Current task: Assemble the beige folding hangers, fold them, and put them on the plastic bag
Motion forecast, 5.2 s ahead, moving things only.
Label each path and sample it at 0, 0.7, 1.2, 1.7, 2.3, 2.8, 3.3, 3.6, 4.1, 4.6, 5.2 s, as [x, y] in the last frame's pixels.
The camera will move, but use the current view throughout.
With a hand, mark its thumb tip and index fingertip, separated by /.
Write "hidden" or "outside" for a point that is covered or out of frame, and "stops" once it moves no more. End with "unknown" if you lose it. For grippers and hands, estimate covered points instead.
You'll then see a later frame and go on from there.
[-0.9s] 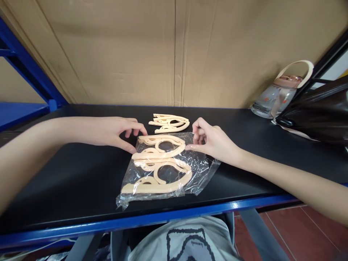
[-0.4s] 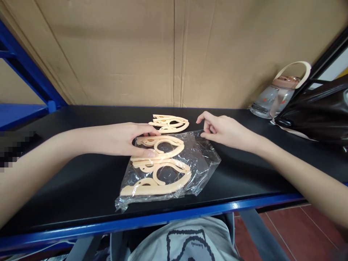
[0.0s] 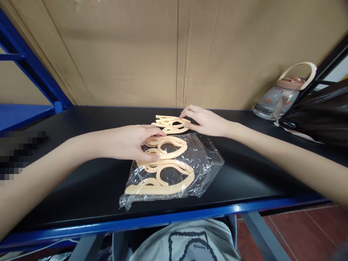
beige folding hanger: [173, 121] [172, 121] [206, 128] [216, 151] [201, 157] [192, 162] [183, 165] [177, 167] [163, 169] [153, 171] [155, 166]
clear plastic bag with beige hangers: [169, 167] [173, 174] [168, 162] [168, 161] [167, 162] [166, 163] [165, 163] [164, 164] [161, 166] [160, 165] [162, 160]
left hand: [160, 158]/[166, 138] [162, 164]/[171, 143] [160, 153]/[167, 137] [159, 153]/[167, 136] [160, 151]/[166, 135] [159, 153]/[167, 134] [159, 152]/[167, 133] [154, 145]/[163, 132] [157, 146]/[164, 135] [160, 144]/[165, 134] [168, 145]/[173, 143]
right hand: [184, 125]/[179, 121] [178, 131]/[171, 118] [207, 137]/[203, 125] [221, 159]/[214, 149] [206, 169]/[199, 146] [200, 177]/[194, 153] [210, 174]/[191, 154] [208, 177]/[189, 156] [191, 178]/[191, 155] [180, 174]/[181, 142] [195, 120]/[194, 114]

